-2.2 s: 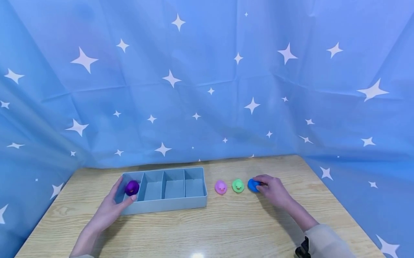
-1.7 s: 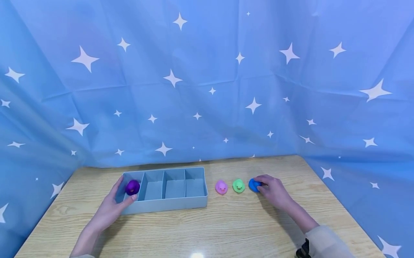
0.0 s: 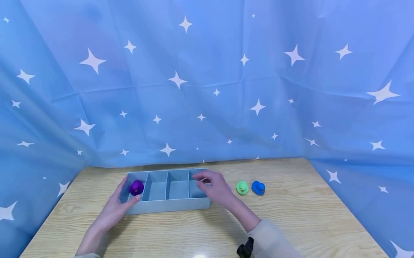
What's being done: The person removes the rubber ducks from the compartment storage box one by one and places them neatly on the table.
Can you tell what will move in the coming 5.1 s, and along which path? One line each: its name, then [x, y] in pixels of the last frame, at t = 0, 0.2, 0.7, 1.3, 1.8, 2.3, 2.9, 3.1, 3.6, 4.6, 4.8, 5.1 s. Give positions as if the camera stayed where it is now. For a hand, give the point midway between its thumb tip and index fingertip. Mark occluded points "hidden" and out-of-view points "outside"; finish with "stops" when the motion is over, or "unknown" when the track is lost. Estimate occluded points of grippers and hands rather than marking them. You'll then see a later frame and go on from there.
right hand: [200, 181] [188, 185] [177, 188] [168, 184] [163, 183] [161, 179] [157, 181] [157, 180] [158, 180] [142, 180] [140, 182] [137, 183]

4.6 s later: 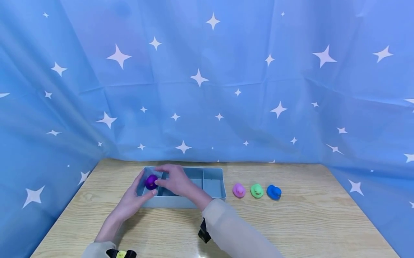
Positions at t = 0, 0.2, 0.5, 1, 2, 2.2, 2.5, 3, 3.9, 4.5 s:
right hand: [159, 176] [156, 177] [153, 178] [154, 181] [153, 182] [153, 181] [152, 183] [150, 184] [150, 184] [156, 179]

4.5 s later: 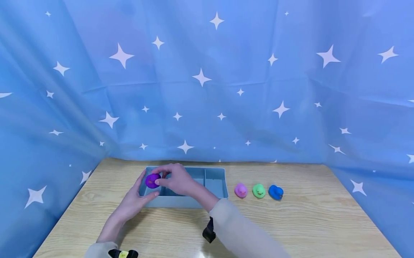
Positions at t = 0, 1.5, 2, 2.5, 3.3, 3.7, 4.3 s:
purple rubber duck: [153, 181] [225, 193] [237, 197] [242, 199] [255, 208] [263, 210] [271, 209]
right hand: [158, 179] [232, 192] [244, 195] [250, 198] [263, 207] [272, 210] [281, 208]

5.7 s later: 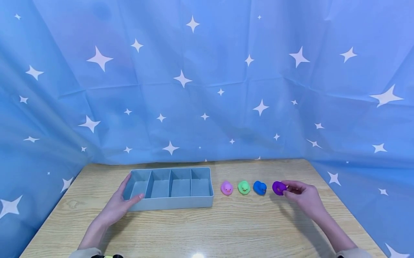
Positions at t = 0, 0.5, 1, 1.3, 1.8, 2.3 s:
right hand: [288, 188] [287, 191] [280, 188] stops

